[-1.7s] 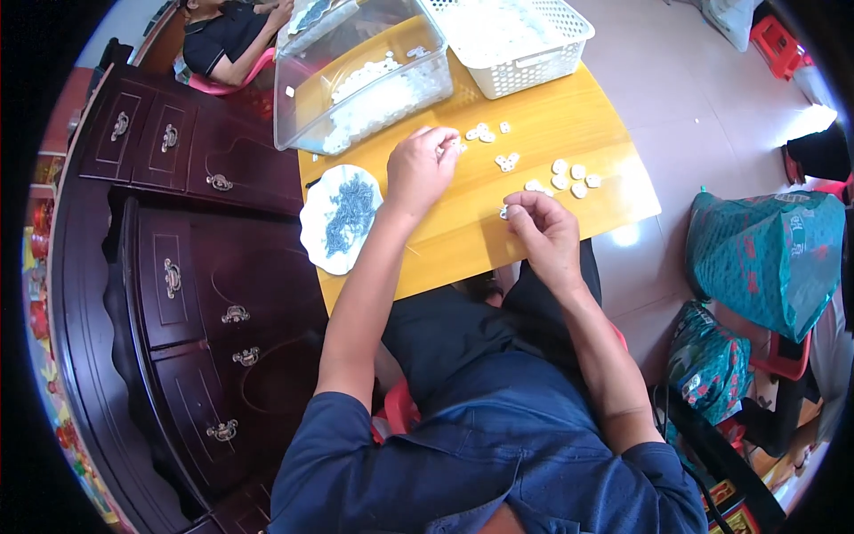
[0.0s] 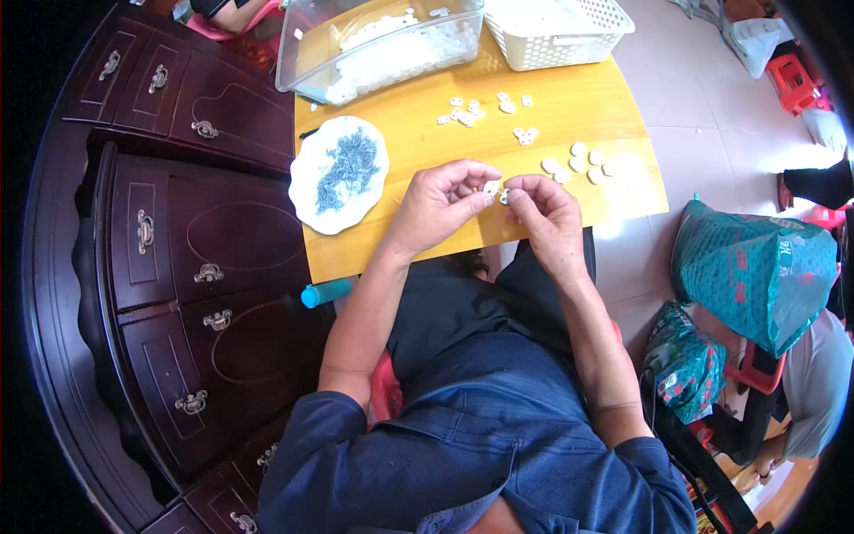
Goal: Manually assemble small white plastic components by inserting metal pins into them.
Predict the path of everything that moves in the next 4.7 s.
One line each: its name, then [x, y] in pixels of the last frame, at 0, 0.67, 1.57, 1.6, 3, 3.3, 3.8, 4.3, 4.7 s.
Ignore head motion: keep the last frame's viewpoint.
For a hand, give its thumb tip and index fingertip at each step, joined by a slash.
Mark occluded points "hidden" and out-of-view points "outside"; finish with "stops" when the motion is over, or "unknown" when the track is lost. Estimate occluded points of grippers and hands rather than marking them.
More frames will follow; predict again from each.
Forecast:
round white plastic cap: [491, 187] [497, 192] [500, 195] [500, 196] [564, 183] hidden hidden hidden [564, 188]
small white plastic insert: hidden hidden hidden hidden hidden hidden [485, 111] [486, 152] [486, 191]
left hand: [488, 197]/[495, 176] [499, 208]/[508, 185] [504, 207]/[506, 183] [504, 206]/[507, 184] [473, 129]/[467, 128] [459, 160]/[453, 160] [445, 186]/[444, 183] [444, 180]/[444, 177] [458, 184]/[459, 177]
right hand: [513, 192]/[506, 188] [507, 192]/[501, 193] [516, 186]/[500, 196] [516, 186]/[500, 196] [577, 168]/[587, 175] [543, 147]/[551, 147] [487, 115]/[490, 112] [488, 127]/[497, 127] [491, 190]/[488, 183]

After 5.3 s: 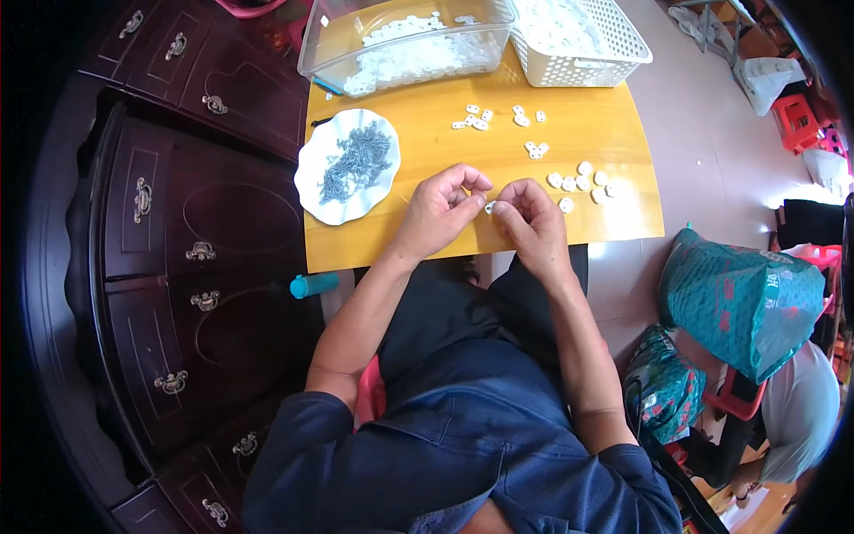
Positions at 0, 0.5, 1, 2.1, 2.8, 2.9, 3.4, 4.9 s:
small white plastic insert: [490, 207] [489, 207] [488, 209] [507, 202] [501, 203] [500, 203] [500, 203] [503, 197]
round white plastic cap: [480, 125] [480, 125] [480, 125] [483, 141] [493, 183] [495, 186] [498, 187] [503, 194]
left hand: [481, 198]/[483, 189] [482, 197]/[485, 186] [484, 198]/[490, 186] [483, 145]/[478, 137] [487, 184]/[495, 177] [487, 187]/[496, 180] [490, 190]/[499, 180] [507, 209]/[511, 181]
right hand: [498, 207]/[502, 205] [496, 207]/[500, 204] [496, 207]/[500, 204] [514, 201]/[517, 197] [509, 201]/[512, 195] [508, 201]/[511, 196] [506, 203]/[509, 199] [517, 188]/[520, 183]

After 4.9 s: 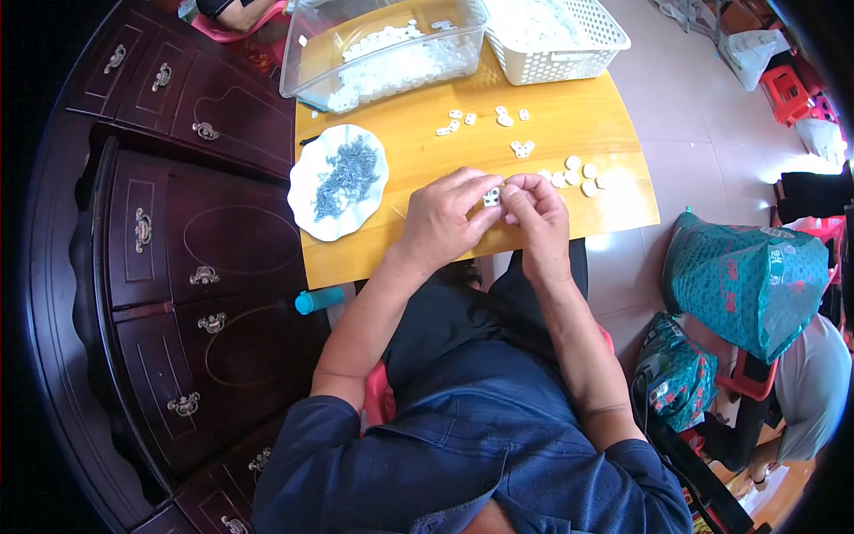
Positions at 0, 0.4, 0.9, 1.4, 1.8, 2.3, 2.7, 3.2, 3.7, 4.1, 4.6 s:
round white plastic cap: [491, 196] [493, 203] [496, 205] [567, 197] [568, 195] hidden hidden hidden [571, 193] stops
small white plastic insert: [500, 111] [500, 111] [500, 111] [500, 111] [500, 111] [500, 111] [489, 130] [475, 157] [460, 185] [472, 191] [486, 198]
small metal pin: hidden hidden hidden hidden hidden hidden hidden hidden [410, 190] [460, 205] [469, 203]
left hand: [497, 211]/[499, 182] [499, 211]/[502, 188] [502, 211]/[503, 193] [378, 194]/[377, 188] [364, 200]/[362, 195] [365, 192]/[363, 194] [359, 191]/[354, 192] [347, 182]/[343, 182] [403, 193]/[404, 190] [452, 209]/[453, 203] [462, 207]/[462, 190]
right hand: [506, 189]/[509, 183] [506, 192]/[511, 187] [509, 195]/[515, 191] [578, 190]/[581, 187] [580, 188]/[584, 184] [526, 125]/[526, 119] [507, 103]/[510, 102] [491, 100]/[500, 100] [464, 185]/[461, 190] [481, 190]/[467, 193] [491, 197]/[482, 188]

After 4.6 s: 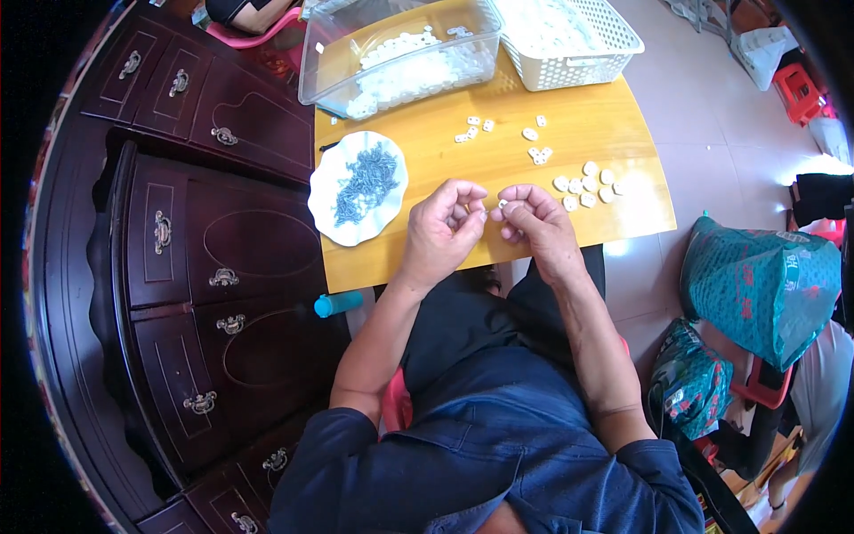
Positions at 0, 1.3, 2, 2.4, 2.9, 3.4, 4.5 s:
small white plastic insert: [503, 204] [504, 210] [504, 211] [502, 211] [508, 212] [551, 197] [552, 195]
round white plastic cap: [530, 133] [530, 133] [530, 133] [530, 133] [530, 133] [530, 133] [524, 199]
left hand: [480, 214]/[480, 197] [489, 210]/[493, 188] [489, 211]/[493, 188] [492, 210]/[496, 188] [495, 210]/[502, 188] [505, 169]/[513, 151] [520, 206]/[527, 191]
right hand: [508, 203]/[499, 195] [508, 209]/[507, 197] [507, 211]/[510, 200] [505, 213]/[510, 207] [509, 210]/[517, 208] [553, 199]/[563, 195] [556, 194]/[563, 189]

